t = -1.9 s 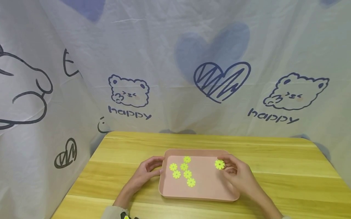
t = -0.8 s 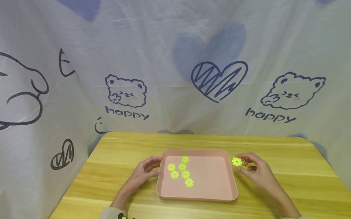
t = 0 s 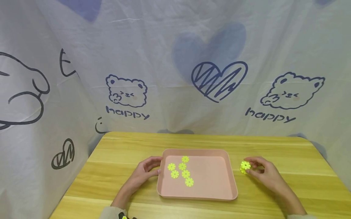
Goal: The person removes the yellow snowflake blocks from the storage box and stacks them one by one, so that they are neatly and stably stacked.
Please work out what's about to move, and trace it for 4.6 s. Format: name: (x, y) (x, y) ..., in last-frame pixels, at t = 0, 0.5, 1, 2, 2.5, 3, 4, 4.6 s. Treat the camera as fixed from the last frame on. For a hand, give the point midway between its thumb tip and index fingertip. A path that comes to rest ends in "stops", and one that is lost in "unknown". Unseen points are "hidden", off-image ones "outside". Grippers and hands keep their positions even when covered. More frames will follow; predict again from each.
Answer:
right hand: (240, 162) (240, 164) (239, 165) (239, 165) (239, 165) (239, 165) (239, 157) (218, 157)

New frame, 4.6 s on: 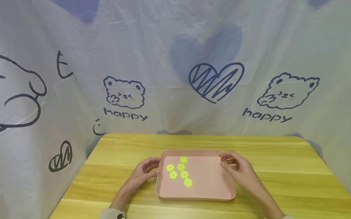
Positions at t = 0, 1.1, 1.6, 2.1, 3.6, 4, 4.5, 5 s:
yellow snowflake block: (188, 182) (188, 182) (188, 182) (190, 183) (204, 173) (209, 168) (208, 167) (215, 163)
right hand: (216, 157) (188, 176) (187, 179) (187, 181) (201, 168) (205, 166) (205, 165) (212, 162)

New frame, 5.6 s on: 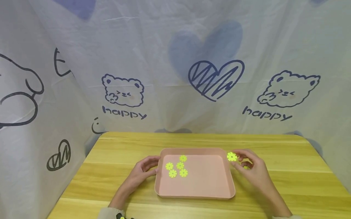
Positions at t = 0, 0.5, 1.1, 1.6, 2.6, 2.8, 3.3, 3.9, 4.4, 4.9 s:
yellow snowflake block: (232, 157) (240, 156) (244, 162) (243, 166) stops
right hand: (228, 154) (235, 154) (239, 159) (238, 162) (237, 163) (237, 163) (237, 164) (238, 163) (233, 154) (213, 156)

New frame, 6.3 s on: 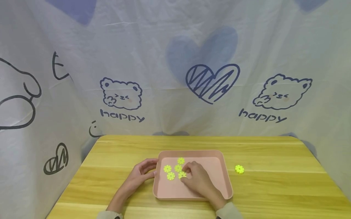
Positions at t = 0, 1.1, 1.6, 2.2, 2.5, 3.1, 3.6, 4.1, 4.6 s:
yellow snowflake block: (182, 175) (196, 170) (205, 168) (217, 163) (222, 162) (234, 161) (240, 162) (241, 165) (240, 168)
right hand: (181, 172) (194, 165) (201, 165) (214, 161) (218, 160) (229, 158) (235, 159) (236, 162) (235, 164)

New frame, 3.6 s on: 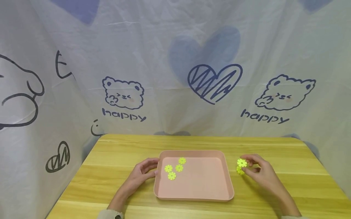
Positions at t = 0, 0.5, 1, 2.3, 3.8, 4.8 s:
yellow snowflake block: (242, 162) (243, 166) (241, 168) stops
right hand: (236, 160) (238, 162) (236, 165) (235, 165) (232, 157) (192, 157)

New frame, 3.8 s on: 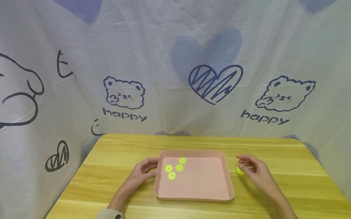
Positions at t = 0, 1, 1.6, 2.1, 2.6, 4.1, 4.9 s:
yellow snowflake block: (182, 161) (182, 161) (182, 161) (181, 164) (185, 163) (215, 162) (232, 162)
right hand: (233, 157) (192, 157) (182, 158) (179, 161) (183, 159) (212, 159) (228, 160)

